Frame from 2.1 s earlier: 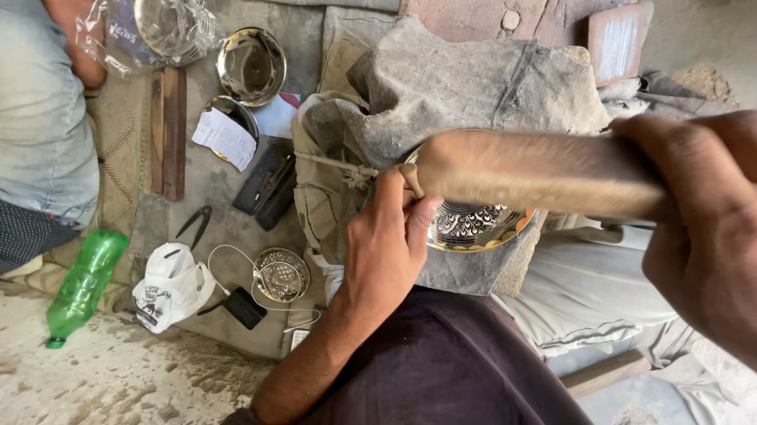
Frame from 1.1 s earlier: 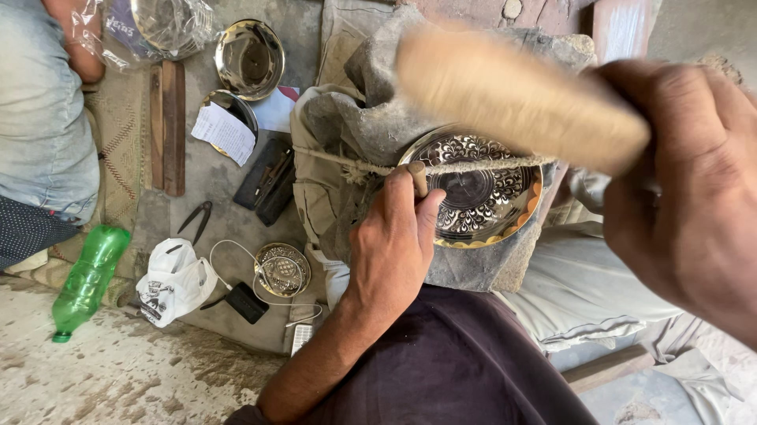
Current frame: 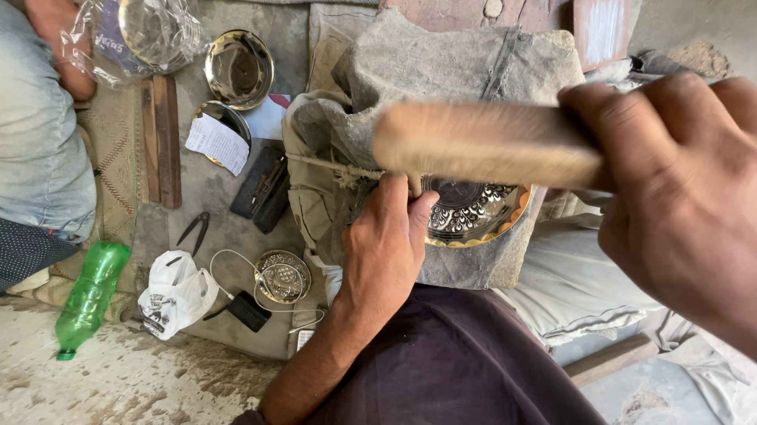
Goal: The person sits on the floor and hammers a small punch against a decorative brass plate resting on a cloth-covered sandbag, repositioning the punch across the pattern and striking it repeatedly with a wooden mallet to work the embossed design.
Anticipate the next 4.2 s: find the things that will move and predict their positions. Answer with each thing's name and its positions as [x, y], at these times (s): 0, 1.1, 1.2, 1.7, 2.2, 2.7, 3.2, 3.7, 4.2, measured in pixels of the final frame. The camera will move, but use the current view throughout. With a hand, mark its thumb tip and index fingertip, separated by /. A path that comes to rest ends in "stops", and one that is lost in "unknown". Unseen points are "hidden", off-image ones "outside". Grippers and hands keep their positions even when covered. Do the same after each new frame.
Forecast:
wooden mallet stick: [509, 145] [519, 105] [511, 141] [512, 125] [557, 89] [545, 143] [604, 103] [548, 126] [555, 147]
small metal punch: [415, 185] [411, 173] [414, 178] [420, 173] [427, 173] [427, 179] [432, 168] [433, 165] [438, 173]
left hand: [437, 197]/[411, 181] [434, 189]/[411, 170] [436, 189]/[412, 175] [441, 189]/[419, 169] [446, 191]/[424, 174] [448, 189]/[428, 160] [451, 183]/[430, 157] stops
right hand: [620, 165]/[586, 105] [600, 152]/[560, 82] [604, 145]/[560, 89] [636, 143]/[592, 70] [634, 129]/[597, 71] [653, 159]/[617, 86] [712, 155]/[658, 79] [677, 165]/[634, 99] [655, 142]/[632, 76]

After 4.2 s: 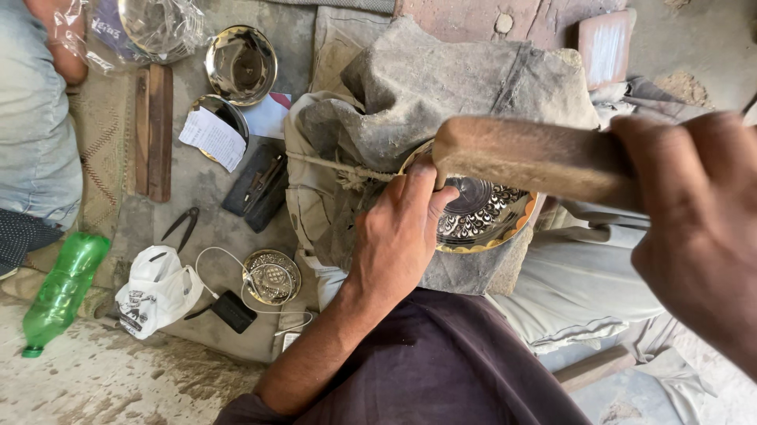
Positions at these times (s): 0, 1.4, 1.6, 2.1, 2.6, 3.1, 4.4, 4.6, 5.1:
wooden mallet stick: [556, 161] [571, 123] [559, 138] [560, 136] [592, 196] [586, 83] [626, 146] [590, 143] [565, 170]
small metal punch: [439, 179] [430, 171] [440, 176] [440, 171] [352, 144] [391, 138] [466, 181] [472, 186] [468, 195]
large engraved brass plate: [470, 192] [470, 192] [470, 192] [470, 192] [470, 192] [471, 176] [472, 191] stops
left hand: [454, 193]/[434, 160] [451, 187]/[430, 164] [459, 194]/[439, 169] [459, 190]/[438, 161] [382, 157]/[371, 155] [398, 153]/[389, 127] [477, 209]/[464, 155] [480, 214]/[467, 159] [478, 218]/[462, 161]
right hand: [650, 160]/[633, 97] [667, 175]/[663, 98] [666, 168]/[632, 106] [659, 156]/[639, 108] [585, 236]/[609, 177] [535, 147]/[576, 114] [674, 207]/[698, 143] [680, 177]/[678, 115] [656, 179]/[636, 129]

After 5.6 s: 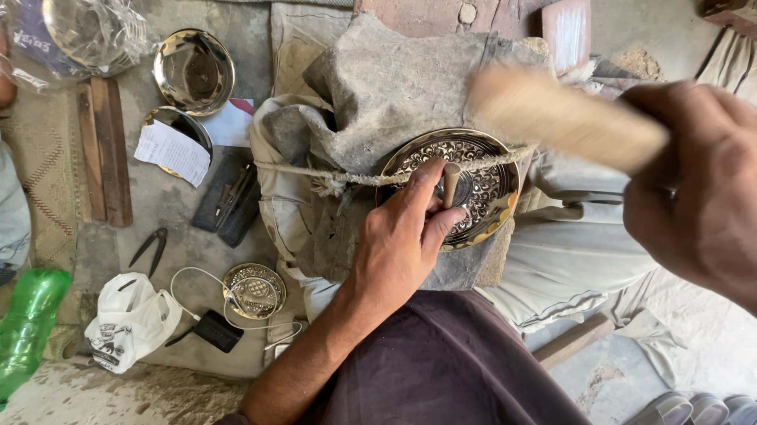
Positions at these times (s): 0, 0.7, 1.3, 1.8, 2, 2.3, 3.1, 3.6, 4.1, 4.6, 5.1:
wooden mallet stick: [580, 124] [570, 153] [598, 132] [584, 155] [614, 116] [673, 112] [678, 101] [597, 128] [618, 140] [695, 139] [581, 141]
left hand: [461, 213]/[442, 158] [462, 216]/[446, 159] [466, 217]/[452, 161] [466, 209]/[445, 162] [462, 208]/[441, 161] [462, 209]/[439, 160] [466, 213]/[447, 162] [466, 215]/[450, 163] [467, 214]/[453, 160] [463, 203]/[446, 156] [455, 205]/[439, 181]
right hand: [638, 162]/[619, 113] [653, 165]/[624, 107] [663, 181]/[633, 140] [664, 170]/[634, 125] [662, 162]/[630, 117] [652, 158]/[619, 112] [669, 165]/[627, 118] [666, 171]/[631, 123] [661, 174]/[634, 129] [670, 168]/[641, 121] [670, 163]/[649, 100]

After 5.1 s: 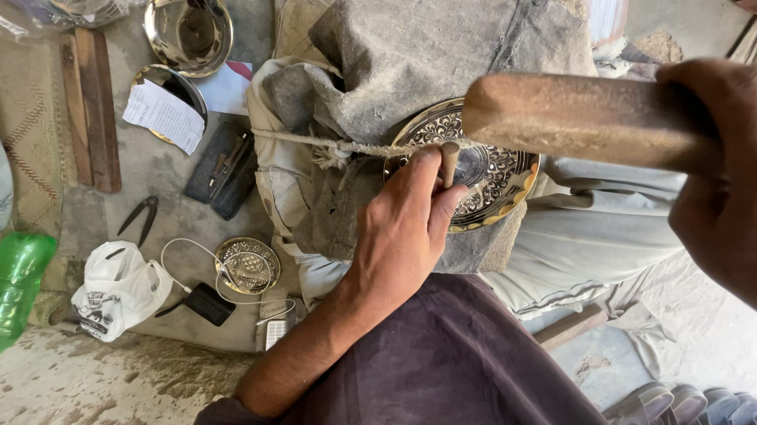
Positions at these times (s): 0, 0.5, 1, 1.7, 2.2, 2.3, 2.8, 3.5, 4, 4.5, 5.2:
wooden mallet stick: [603, 122] [568, 123] [569, 128] [577, 140] [579, 108] [569, 133] [661, 123] [598, 46] [585, 96] [566, 126] [603, 139]
small metal punch: [448, 165] [444, 166] [444, 171] [445, 170] [456, 161] [456, 167] [416, 153] [445, 148] [450, 150] [454, 157] [466, 157]
left hand: [463, 185]/[448, 158] [460, 188]/[442, 164] [460, 187]/[443, 170] [463, 185]/[446, 157] [472, 185]/[456, 162] [471, 186]/[453, 168] [445, 191]/[424, 152] [456, 176]/[438, 154] [460, 179]/[442, 154] [462, 185]/[448, 158] [469, 190]/[454, 164]
right hand: [697, 149]/[685, 78] [656, 118]/[645, 68] [670, 140]/[635, 58] [677, 152]/[655, 86] [657, 127]/[645, 76] [657, 137]/[644, 86] [649, 202]/[701, 138] [646, 152]/[659, 67] [672, 141]/[648, 66] [669, 154]/[662, 93] [675, 176]/[668, 115]

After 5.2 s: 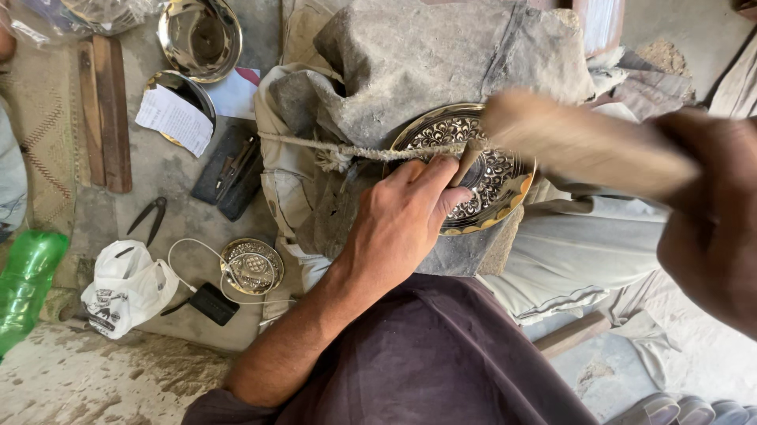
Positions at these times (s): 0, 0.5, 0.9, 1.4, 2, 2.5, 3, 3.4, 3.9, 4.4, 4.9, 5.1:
wooden mallet stick: [601, 146] [604, 121] [683, 69] [702, 72] [590, 146] [596, 160] [585, 96] [593, 112] [614, 207] [573, 144] [535, 128] [540, 122]
small metal punch: [466, 163] [460, 161] [465, 160] [463, 163] [466, 161] [453, 155] [395, 117] [395, 124] [439, 137] [428, 156] [437, 164] [439, 164]
large engraved brass plate: [462, 169] [462, 169] [462, 169] [462, 169] [462, 169] [462, 169] [461, 152] [457, 162] [461, 172] stops
left hand: [469, 196]/[454, 169] [467, 193]/[451, 164] [466, 195]/[451, 167] [464, 196]/[452, 164] [466, 193]/[453, 167] [454, 186]/[449, 163] [409, 143]/[389, 124] [408, 150]/[391, 117] [453, 156]/[443, 123] [451, 171]/[433, 145] [458, 175]/[439, 161] [459, 176]/[441, 160]
right hand: [673, 184]/[665, 124] [675, 168]/[649, 112] [673, 152]/[650, 97] [658, 163]/[637, 120] [670, 181]/[674, 119] [645, 203]/[651, 145] [524, 146]/[555, 122] [536, 155]/[564, 137] [554, 237]/[589, 215] [648, 178]/[660, 107] [650, 131]/[619, 77] [654, 131]/[626, 74]

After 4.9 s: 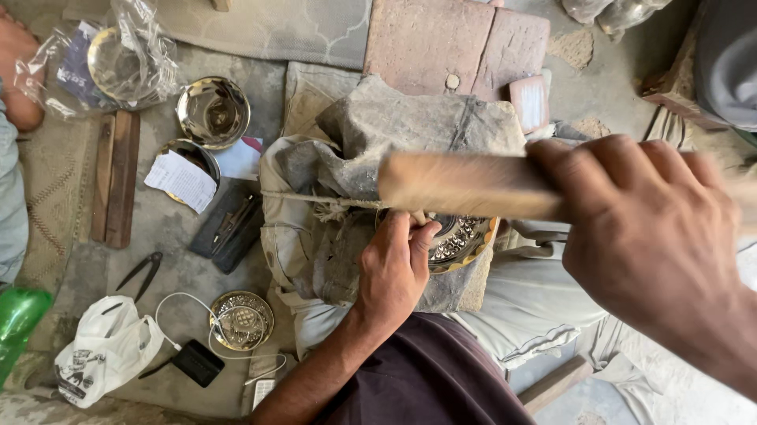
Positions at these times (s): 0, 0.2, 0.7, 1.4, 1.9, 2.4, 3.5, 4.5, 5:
wooden mallet stick: [497, 187] [500, 182] [543, 124] [582, 114] [543, 144] [538, 194] [534, 189] [527, 149] [524, 165]
right hand: [583, 188]/[554, 149] [585, 187]/[559, 146] [576, 185]/[565, 134] [567, 181]/[567, 127] [569, 173]/[543, 123] [634, 213]/[592, 161] [611, 207]/[582, 154] [578, 175]/[554, 122] [598, 164]/[564, 133]

